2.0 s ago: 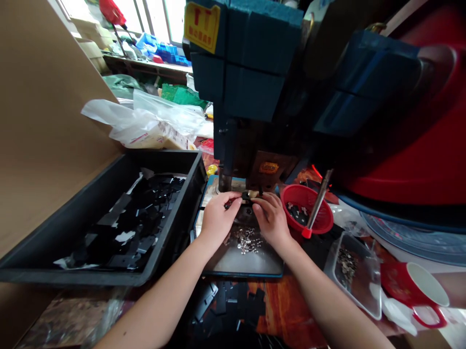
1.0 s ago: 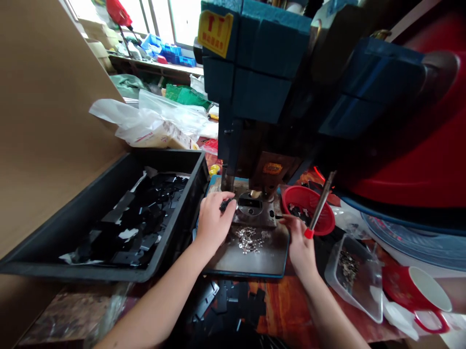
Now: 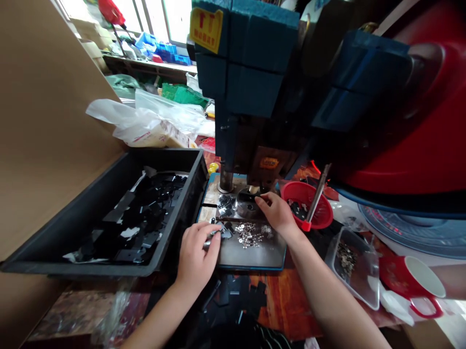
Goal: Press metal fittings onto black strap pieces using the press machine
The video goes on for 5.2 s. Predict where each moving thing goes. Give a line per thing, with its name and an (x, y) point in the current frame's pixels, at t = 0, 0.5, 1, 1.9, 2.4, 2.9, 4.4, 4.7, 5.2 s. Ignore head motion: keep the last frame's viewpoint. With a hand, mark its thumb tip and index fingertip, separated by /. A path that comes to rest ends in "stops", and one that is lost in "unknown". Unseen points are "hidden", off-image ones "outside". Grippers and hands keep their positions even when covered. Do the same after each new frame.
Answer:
black strap piece: hidden hidden (214, 286) (218, 288) (238, 274) (243, 271) (244, 195) (245, 193) (249, 198)
left hand: (216, 235)/(219, 229) (211, 305)/(221, 282) (211, 294)/(213, 283) (212, 295)/(215, 286) (231, 278)/(237, 271) (234, 266)/(238, 252) (244, 197)/(246, 194) (242, 195)/(245, 188) (229, 255)/(231, 235)
right hand: (258, 196)/(259, 198) (284, 228)/(283, 227) (262, 240)/(261, 243) (261, 250)/(252, 240) (245, 274)/(236, 263) (259, 260)/(249, 252) (255, 198)/(253, 196) (253, 195)/(252, 190) (272, 261)/(265, 250)

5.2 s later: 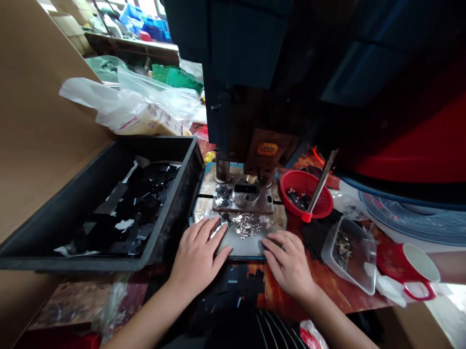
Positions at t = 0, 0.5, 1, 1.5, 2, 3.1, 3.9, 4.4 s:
small metal fitting: hidden hidden (215, 210) (224, 195) (238, 189) hidden hidden hidden
left hand: (226, 247)/(228, 227) (222, 258)/(234, 252) (226, 205)/(228, 202) (234, 191)/(236, 187) (238, 186)/(240, 185) (230, 196)/(231, 192) (224, 216)/(226, 212) (205, 261)/(213, 252)
right hand: (270, 253)/(263, 242) (270, 252)/(263, 249) (248, 189)/(246, 188) (246, 199)/(244, 190) (251, 200)/(249, 190) (313, 218)/(290, 214) (255, 191)/(258, 184) (293, 228)/(293, 220)

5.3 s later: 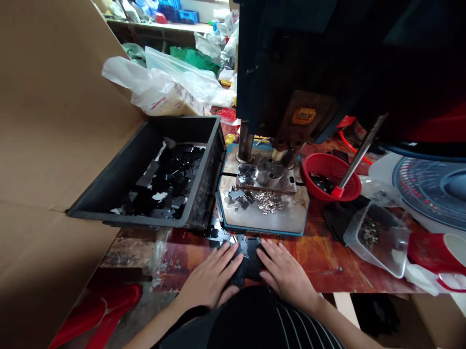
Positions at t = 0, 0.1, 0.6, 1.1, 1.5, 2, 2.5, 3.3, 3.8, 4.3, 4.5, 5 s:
black strap piece: hidden hidden hidden hidden hidden hidden hidden (251, 237) (266, 232) (262, 226) stops
pile of black strap pieces: (246, 257) (247, 257) (238, 257) (237, 256) (240, 256) (247, 255) (256, 251) (262, 249) stops
left hand: (233, 283)/(243, 257) (240, 283)/(251, 258) (221, 262)/(222, 237) (210, 252)/(221, 233) (217, 256)/(218, 236) (239, 264)/(238, 241) (246, 259)/(248, 241) (245, 239)/(249, 228) (268, 244)/(268, 229) (258, 230)/(262, 217) (257, 230)/(262, 218) (253, 224)/(256, 222)
right hand: (267, 269)/(257, 252) (265, 266)/(256, 250) (264, 263)/(257, 250) (265, 268)/(258, 251) (263, 274)/(258, 252) (254, 273)/(253, 247) (264, 253)/(258, 235) (277, 246)/(268, 240) (272, 240)/(268, 236) (274, 234)/(267, 223) (275, 232)/(269, 220) (283, 218)/(279, 217)

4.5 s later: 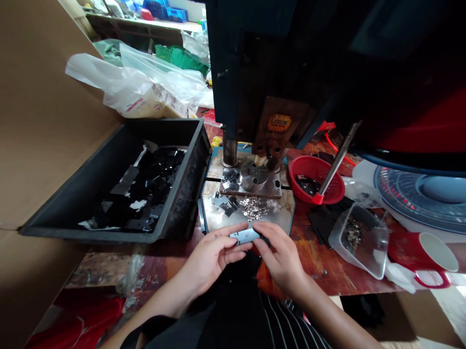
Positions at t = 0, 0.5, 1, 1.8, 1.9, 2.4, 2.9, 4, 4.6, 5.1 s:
black strap piece: (245, 236) (242, 237) (247, 234) (242, 204) (241, 202) (247, 197) (247, 194) (251, 164) (251, 172) (251, 172)
left hand: (239, 241)/(246, 227) (235, 235)/(239, 231) (239, 231)/(247, 228) (236, 205)/(238, 196) (236, 203)/(238, 192) (238, 202)/(239, 186) (244, 198)/(247, 189) (244, 169)/(247, 162) (227, 236)/(233, 222) (225, 215)/(231, 211)
right hand: (258, 242)/(252, 229) (267, 226)/(263, 224) (258, 218)/(257, 218) (256, 176)/(253, 172) (257, 178)/(253, 172) (255, 200)/(249, 196) (261, 195)/(256, 191) (263, 171)/(261, 167) (281, 242)/(271, 235) (262, 176)/(261, 179)

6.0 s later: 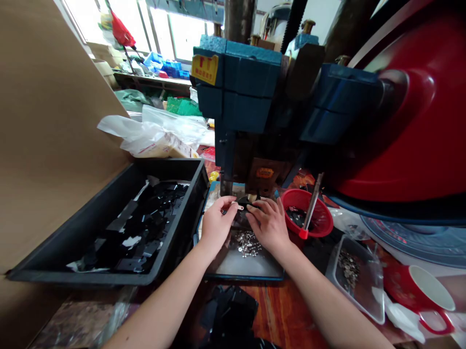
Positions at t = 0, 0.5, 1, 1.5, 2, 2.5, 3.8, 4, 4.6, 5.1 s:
black strap piece: (245, 202) (247, 201) (247, 202) (247, 206) (247, 206) (264, 206) hidden hidden hidden hidden
black strap piece: hidden hidden hidden hidden hidden hidden (237, 284) (229, 259) (239, 254) (234, 254)
pile of black strap pieces: (232, 311) (232, 311) (232, 311) (232, 311) (232, 311) (241, 317) (237, 306) stops
left hand: (236, 204)/(236, 199) (242, 202)/(242, 201) (241, 203)/(243, 199) (230, 212)/(230, 206) (223, 234)/(225, 227) (239, 296)/(248, 286) (235, 280)/(232, 288) (228, 253)/(228, 243) (235, 252)/(233, 231) (235, 258)/(234, 236)
right hand: (248, 214)/(245, 207) (254, 214)/(249, 206) (247, 217)/(246, 206) (306, 231)/(288, 228) unknown

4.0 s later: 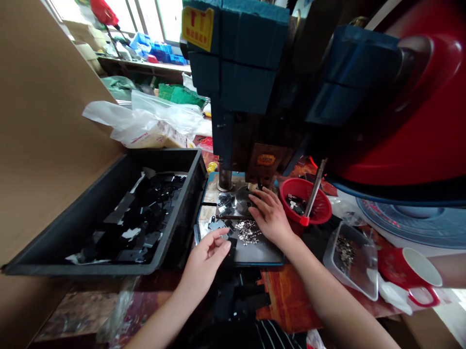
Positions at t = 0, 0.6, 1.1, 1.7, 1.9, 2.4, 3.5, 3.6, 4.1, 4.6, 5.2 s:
black strap piece: (230, 248) (240, 243) (235, 243) (251, 236) (253, 236) (245, 248) (246, 193) (246, 193) (248, 196) stops
black strap piece: hidden hidden hidden (238, 246) (238, 245) hidden (236, 244) (236, 244) (235, 246) (300, 257) hidden
left hand: (229, 242)/(228, 232) (236, 241)/(234, 221) (236, 247)/(234, 226) (228, 249)/(235, 230) (226, 246)/(232, 232) (240, 241)/(239, 248) (244, 193)/(249, 188) (244, 193)/(247, 188) (217, 234)/(221, 229) (219, 249)/(223, 241) (228, 241)/(228, 228)
right hand: (253, 208)/(249, 197) (240, 250)/(234, 234) (245, 248)/(236, 242) (255, 232)/(248, 238) (257, 232)/(251, 240) (250, 241)/(246, 249) (253, 194)/(251, 189) (255, 194)/(253, 189) (244, 268)/(240, 255) (310, 251)/(304, 250) (268, 263)/(263, 251)

